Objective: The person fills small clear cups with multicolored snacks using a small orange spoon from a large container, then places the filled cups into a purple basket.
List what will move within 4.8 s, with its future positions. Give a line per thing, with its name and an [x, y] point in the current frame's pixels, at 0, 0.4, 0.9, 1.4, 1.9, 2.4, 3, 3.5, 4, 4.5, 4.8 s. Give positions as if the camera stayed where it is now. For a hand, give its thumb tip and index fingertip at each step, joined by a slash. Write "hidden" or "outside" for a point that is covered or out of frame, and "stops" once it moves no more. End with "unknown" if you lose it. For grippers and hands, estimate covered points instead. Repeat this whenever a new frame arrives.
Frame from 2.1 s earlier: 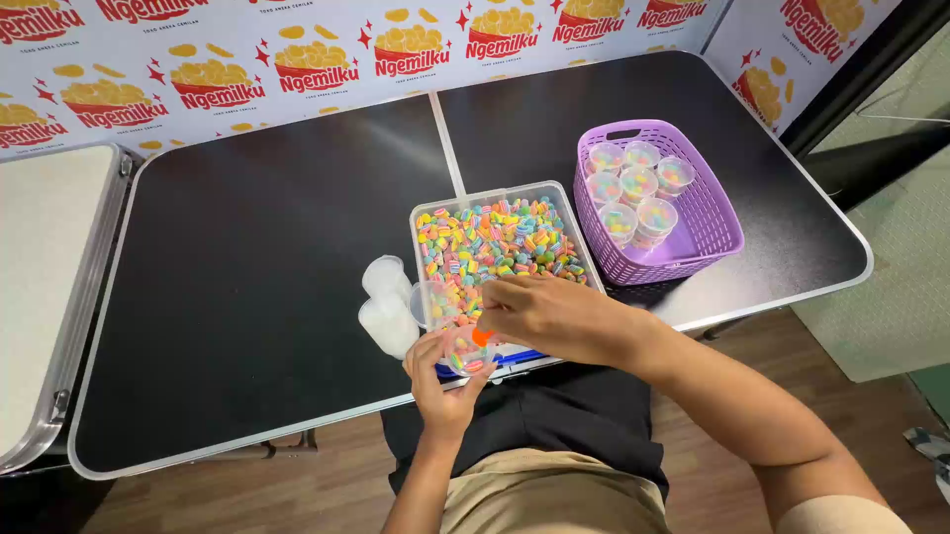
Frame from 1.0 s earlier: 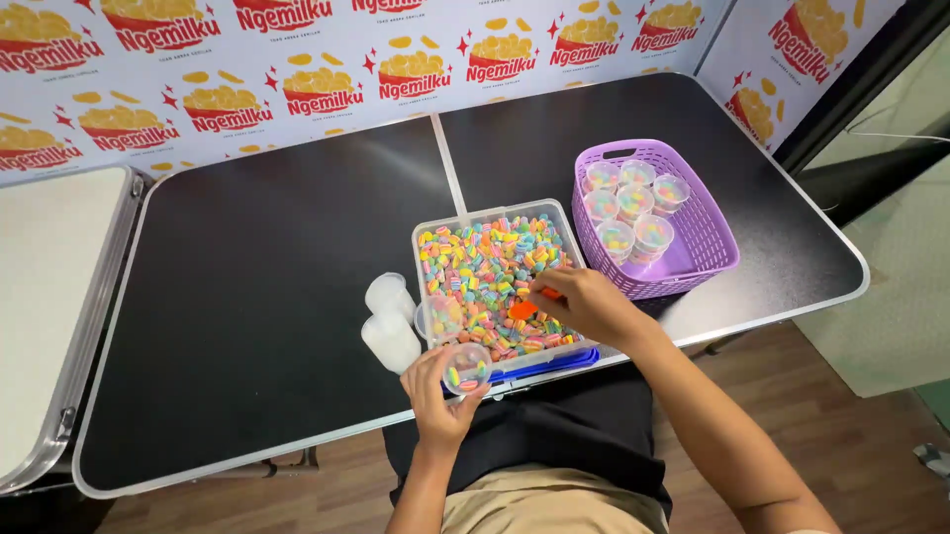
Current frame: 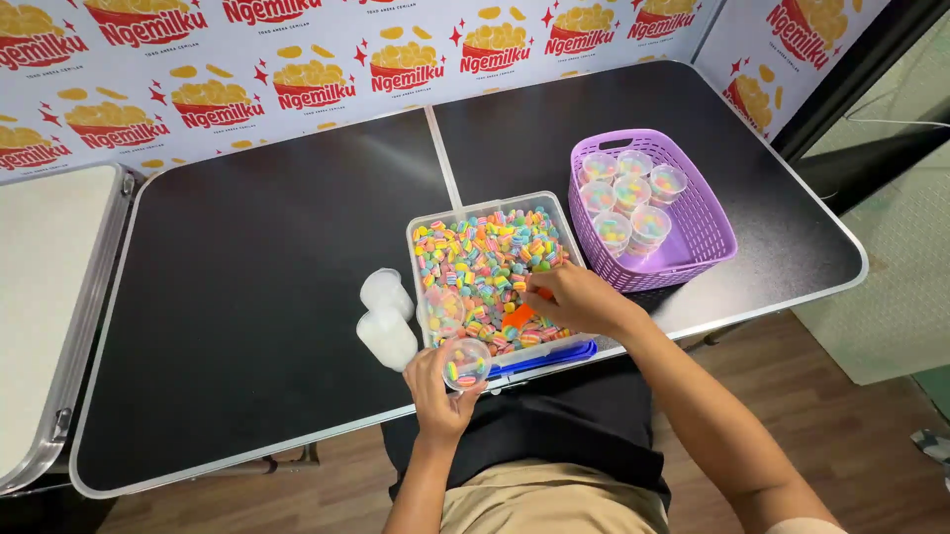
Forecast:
small orange spoon: [521, 313] [517, 301] [511, 294] [523, 263] [518, 273] [519, 273] [516, 277] [516, 274] [509, 278] [500, 275] [487, 281]
right hand: [522, 297]/[538, 309] [525, 287]/[545, 299] [516, 285]/[532, 292] [536, 253]/[555, 274] [525, 258]/[542, 271] [529, 256]/[547, 279] [535, 259]/[555, 283] [529, 255]/[547, 277] [538, 256]/[543, 280] [512, 255]/[528, 271] [500, 261]/[515, 274]

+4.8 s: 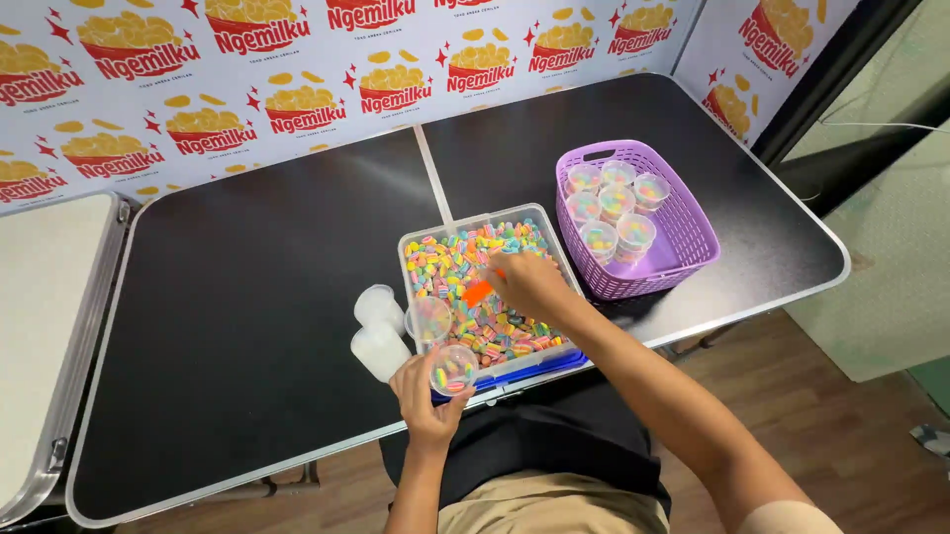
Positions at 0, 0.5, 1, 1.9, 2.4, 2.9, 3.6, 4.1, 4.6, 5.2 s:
small orange spoon: [479, 291] [463, 309] [461, 321] [477, 296] [447, 348] [445, 355] [441, 368] [437, 376] [444, 359] [454, 318]
right hand: [492, 270]/[507, 283] [468, 291]/[475, 294] [459, 307]/[476, 309] [493, 276]/[516, 286] [453, 329]/[455, 333] [462, 351]/[468, 350] [469, 360]/[460, 369] [461, 363]/[460, 379] [465, 348]/[469, 364] [476, 308]/[483, 318]

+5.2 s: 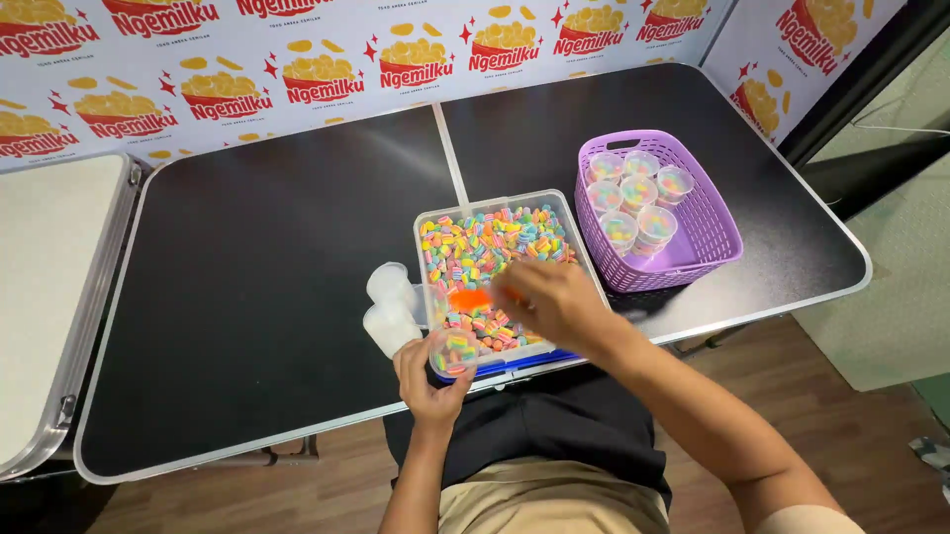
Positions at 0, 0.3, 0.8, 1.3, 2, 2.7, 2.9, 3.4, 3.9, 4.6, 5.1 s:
small orange spoon: [472, 300] [506, 274] [482, 289] [471, 294] [475, 296] [488, 303] [469, 322] [454, 339] [454, 346] [450, 352] [457, 345]
right hand: [495, 291]/[502, 301] [516, 257]/[520, 262] [490, 274]/[492, 280] [478, 276]/[479, 283] [491, 277]/[496, 296] [511, 281]/[509, 296] [487, 301]/[486, 317] [466, 317]/[471, 321] [468, 329]/[466, 333] [470, 343]/[468, 354] [471, 341]/[468, 343]

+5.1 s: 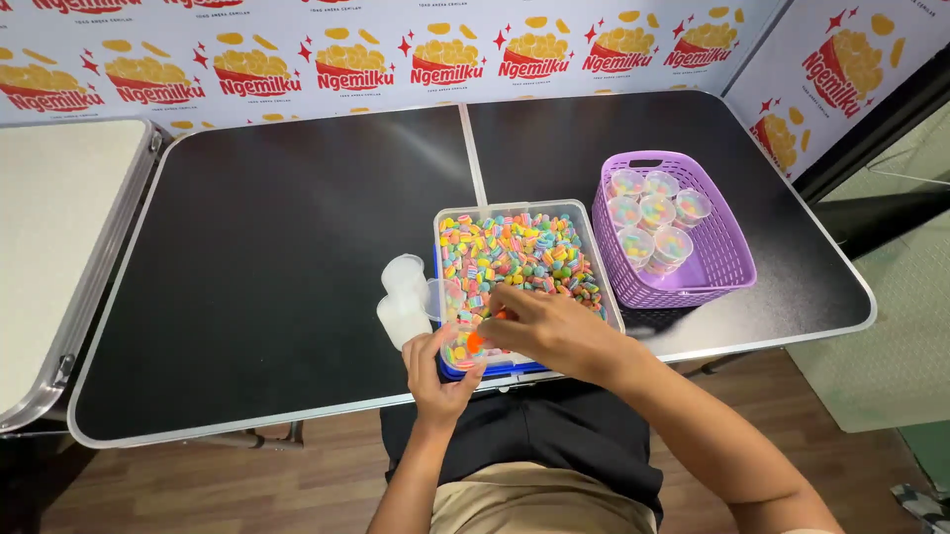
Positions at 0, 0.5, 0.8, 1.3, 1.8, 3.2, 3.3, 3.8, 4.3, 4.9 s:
small orange spoon: [477, 340] [473, 348] [463, 342] [468, 342] [468, 337] [466, 351] [468, 348] [481, 342] [538, 297] [533, 304]
right hand: [491, 337]/[487, 339] [487, 343]/[485, 350] [482, 334]/[476, 344] [486, 340]/[485, 342] [484, 332]/[483, 328] [474, 345]/[490, 358] [478, 337]/[493, 353] [493, 342]/[492, 346] [551, 290]/[547, 287] [543, 300]/[540, 296]

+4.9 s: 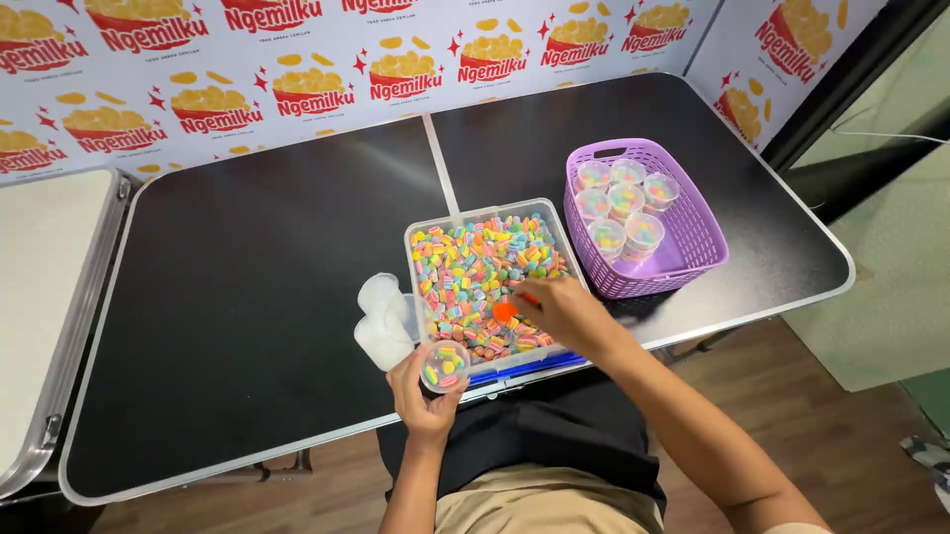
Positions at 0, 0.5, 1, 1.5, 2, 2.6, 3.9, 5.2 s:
small orange spoon: [508, 309] [506, 315] [502, 317] [502, 302] [500, 306] [498, 310] [502, 308] [459, 341]
right hand: [516, 303]/[515, 300] [514, 308]/[517, 306] [514, 314]/[513, 309] [513, 297]/[511, 298] [515, 307]/[503, 310] [518, 297]/[511, 300] [512, 288]/[511, 300] [474, 319]/[480, 333]

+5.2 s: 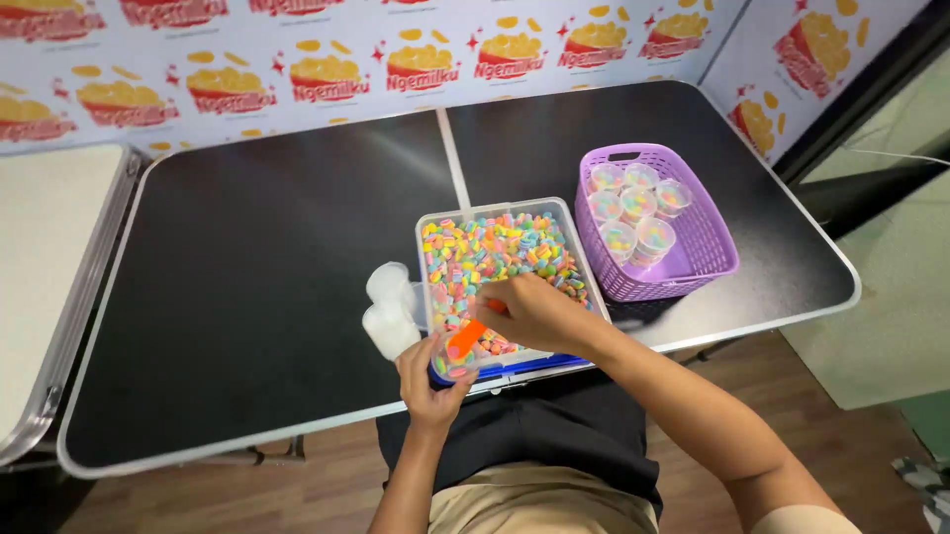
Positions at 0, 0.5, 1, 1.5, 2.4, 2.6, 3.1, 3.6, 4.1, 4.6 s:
small orange spoon: [469, 334] [455, 337] [447, 348] [446, 348] [452, 346] [462, 335] [525, 290] [497, 282] [486, 283] [482, 285]
right hand: [485, 312]/[490, 327] [464, 322]/[474, 325] [460, 336]/[469, 341] [460, 341]/[475, 351] [475, 336]/[479, 354] [481, 332]/[484, 343] [537, 286]/[537, 285] [509, 273]/[508, 278] [497, 276]/[497, 281] [495, 273]/[495, 282]

